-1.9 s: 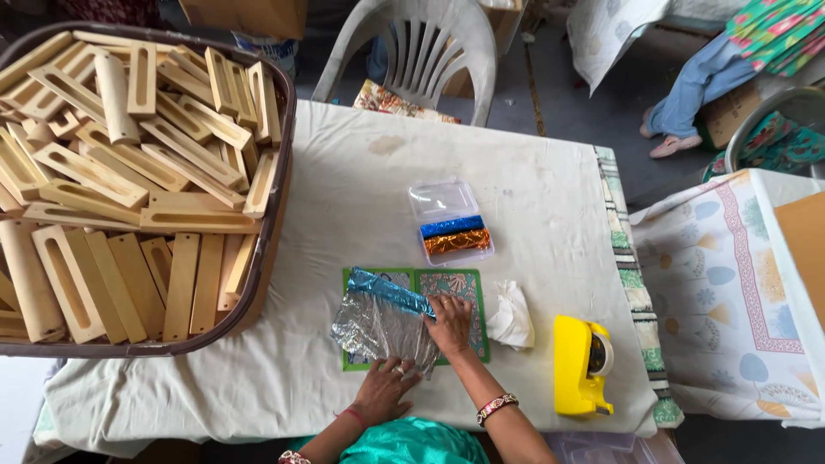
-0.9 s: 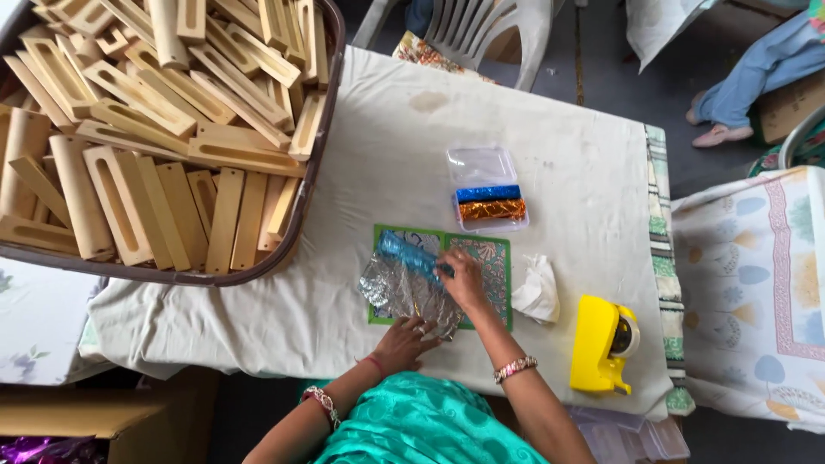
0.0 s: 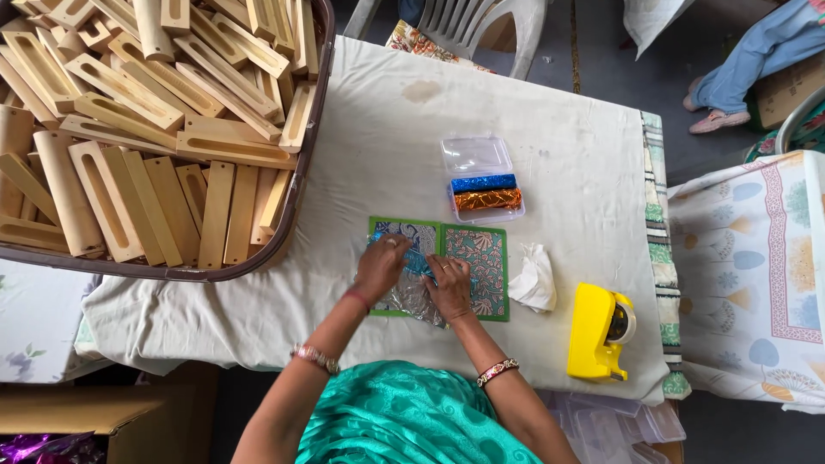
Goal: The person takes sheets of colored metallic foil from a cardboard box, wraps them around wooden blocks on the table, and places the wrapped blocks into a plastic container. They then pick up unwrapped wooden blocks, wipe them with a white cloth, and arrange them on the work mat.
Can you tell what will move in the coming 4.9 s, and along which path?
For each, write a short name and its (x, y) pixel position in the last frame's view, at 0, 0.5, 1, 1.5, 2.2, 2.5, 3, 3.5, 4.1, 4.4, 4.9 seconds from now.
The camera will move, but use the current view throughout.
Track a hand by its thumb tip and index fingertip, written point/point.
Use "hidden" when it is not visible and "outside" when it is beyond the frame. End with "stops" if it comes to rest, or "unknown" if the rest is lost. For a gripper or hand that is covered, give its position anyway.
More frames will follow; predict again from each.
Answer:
light blue foil-wrapped block: (407, 258) (413, 268) (414, 278) (414, 279) (412, 287) (412, 286) (421, 288) (418, 289) (419, 288) (419, 287) (483, 221)
left hand: (406, 257)/(410, 242) (389, 271)/(400, 255) (403, 276)/(405, 264) (396, 288)/(406, 263) (397, 300)/(400, 268) (380, 294)/(381, 262) (371, 286)/(370, 264) (377, 288)/(378, 275) (379, 291)/(377, 283) (384, 277)/(381, 294) (452, 230)/(446, 231)
right hand: (424, 278)/(427, 254) (428, 283)/(432, 263) (426, 291)/(433, 270) (425, 296)/(433, 270) (427, 303)/(428, 280) (435, 300)/(447, 267) (471, 297)/(476, 279) (457, 294)/(463, 287) (449, 300)/(457, 287) (451, 290)/(457, 287) (516, 224)/(518, 219)

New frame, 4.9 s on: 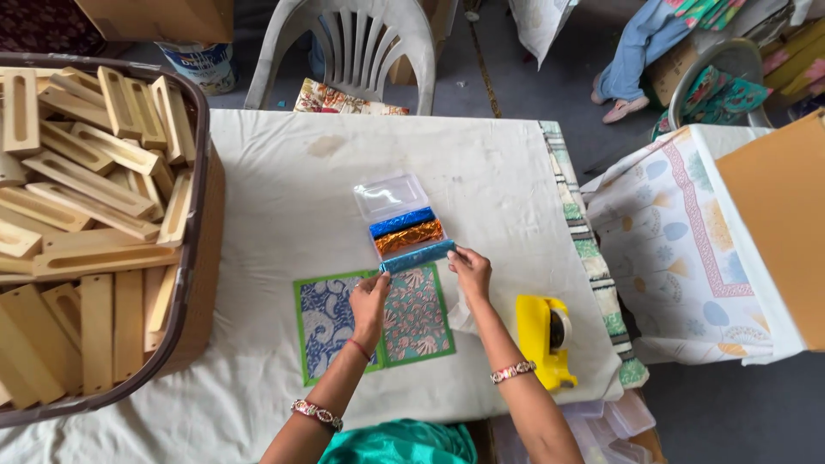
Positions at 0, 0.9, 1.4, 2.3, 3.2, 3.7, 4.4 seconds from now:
light blue foil-wrapped block: (418, 256) (417, 243) (415, 247) (415, 247) (413, 244) (411, 248) (383, 273)
clear plastic container with hinged lid: (405, 229) (405, 229) (405, 229) (405, 229) (405, 229) (405, 228) (379, 250)
left hand: (386, 274)/(383, 275) (387, 259)/(383, 263) (390, 263)/(385, 266) (388, 255)/(378, 265) (388, 263)/(382, 269) (383, 268)/(376, 263) (346, 285)/(345, 285)
right hand: (451, 252)/(453, 246) (443, 237)/(448, 232) (439, 239)/(450, 238) (436, 237)/(448, 242) (440, 247)/(442, 235) (443, 248)/(448, 241) (414, 268)/(416, 261)

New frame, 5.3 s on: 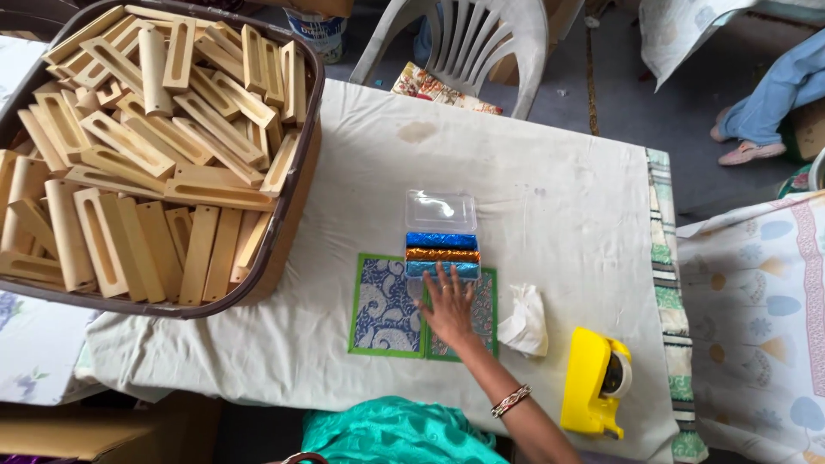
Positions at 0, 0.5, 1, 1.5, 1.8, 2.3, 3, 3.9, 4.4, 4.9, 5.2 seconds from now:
light blue foil-wrapped block: (442, 269) (442, 269) (442, 269) (442, 269) (442, 269) (442, 269) (437, 261) (418, 298) (413, 303) stops
clear plastic container with hinged lid: (442, 247) (442, 247) (442, 247) (442, 247) (442, 247) (434, 238) (436, 247) (417, 284) (414, 287) (412, 293) (411, 295)
right hand: (414, 302)/(426, 270) (425, 297)/(438, 267) (425, 291)/(436, 261) (439, 287)/(451, 263) (468, 240)/(476, 232) (488, 208)/(476, 215) (468, 257)/(476, 241) (452, 291)/(453, 279) (443, 309)/(459, 283) stops

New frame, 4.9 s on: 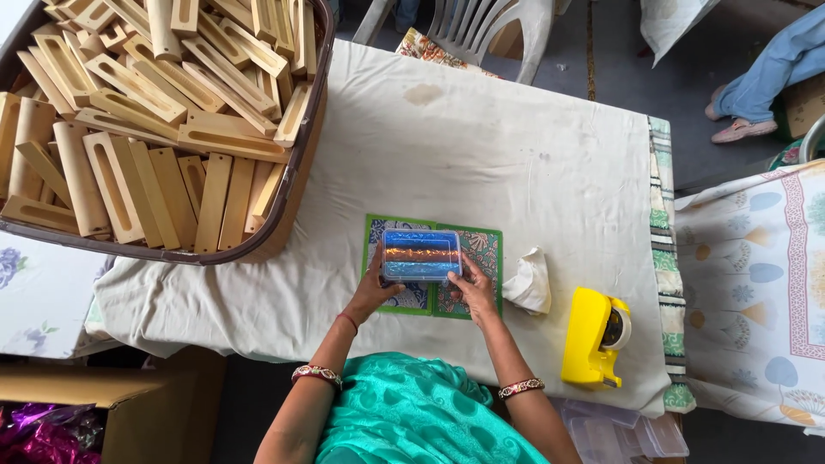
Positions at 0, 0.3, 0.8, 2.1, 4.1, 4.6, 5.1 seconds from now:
light blue foil-wrapped block: (420, 269) (421, 270) (422, 268) (419, 264) (411, 95) (411, 96) (425, 94)
clear plastic container with hinged lid: (421, 255) (421, 257) (422, 255) (420, 249) (412, 85) (413, 86) (427, 84)
left hand: (403, 287)/(380, 239) (400, 285)/(379, 238) (398, 272)/(381, 244) (392, 266)/(379, 246) unknown
right hand: (449, 275)/(461, 252) (449, 275)/(461, 254) (451, 275)/(458, 260) (441, 284)/(454, 262) (446, 117)/(448, 119) (447, 122)/(449, 124) (432, 192)/(443, 182)

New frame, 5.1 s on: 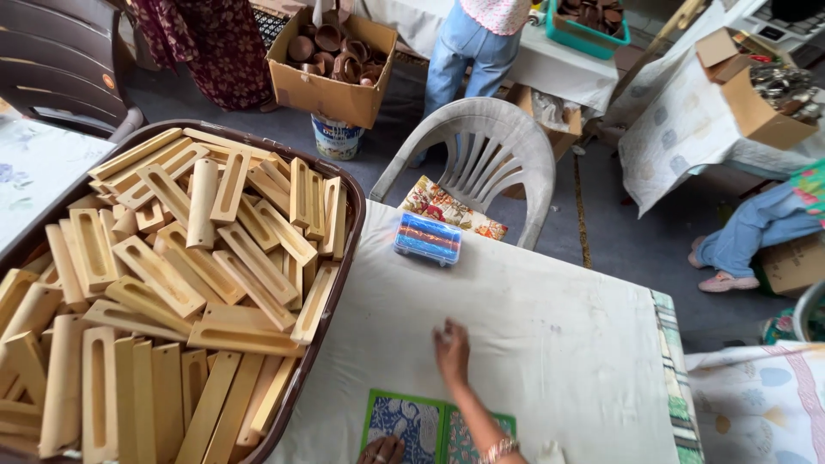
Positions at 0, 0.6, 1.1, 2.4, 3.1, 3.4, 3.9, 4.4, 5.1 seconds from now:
white cloth: (549, 455) (549, 455) (549, 455) (551, 447) (533, 430) (423, 456) (458, 422) (425, 441) (421, 440)
slotted wooden block: (251, 291) (251, 291) hidden (427, 421) (433, 431) (437, 431) (430, 444) (433, 437) (437, 434)
left hand: (402, 450)/(404, 436) (438, 448)/(434, 426) (263, 303)/(282, 269) (396, 413)/(372, 393) (411, 447)/(415, 433) outside/(414, 460) (414, 462)/(419, 447) outside/(419, 446) (414, 459)/(418, 451)
right hand: (435, 329)/(447, 318) (459, 462)/(471, 433) (454, 463)/(466, 435) outside/(535, 443) (542, 452)/(546, 426) outside (464, 458)/(462, 429) outside/(425, 454) outside/(424, 456)

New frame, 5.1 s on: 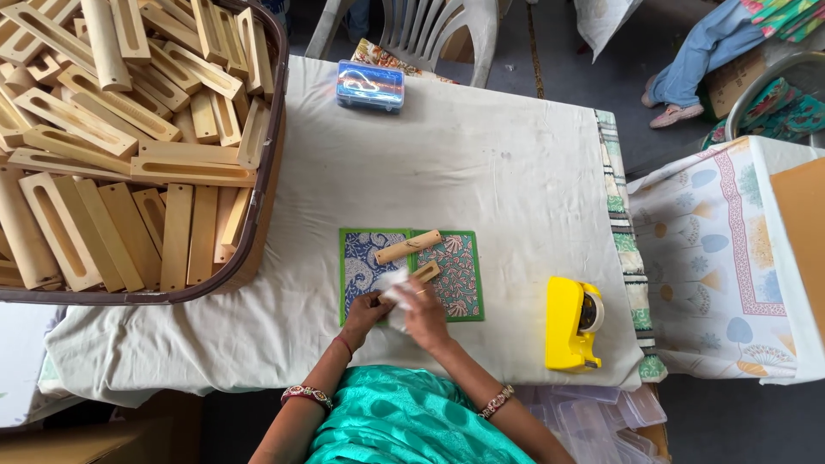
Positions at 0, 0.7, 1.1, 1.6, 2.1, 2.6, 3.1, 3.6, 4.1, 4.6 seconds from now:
white cloth: (396, 289) (430, 280) (406, 284) (415, 286) (437, 278) (432, 282) (440, 284) (436, 295) (417, 295) (418, 290)
left hand: (391, 303)/(394, 299) (388, 304)/(392, 295) (392, 300)/(394, 292) (393, 309)/(389, 289) (393, 308)/(388, 287) (386, 295)/(388, 289) (398, 291)/(397, 271) (401, 286)/(398, 277) (393, 300)/(395, 284) (390, 304)/(397, 288)
right hand: (409, 308)/(395, 290) (437, 298)/(428, 277) (413, 303)/(405, 281) (411, 309)/(411, 283) (432, 300)/(432, 275) (425, 308)/(422, 278) (448, 295)/(444, 270) (435, 294)/(444, 275) (422, 302)/(418, 280) (423, 294)/(420, 274)

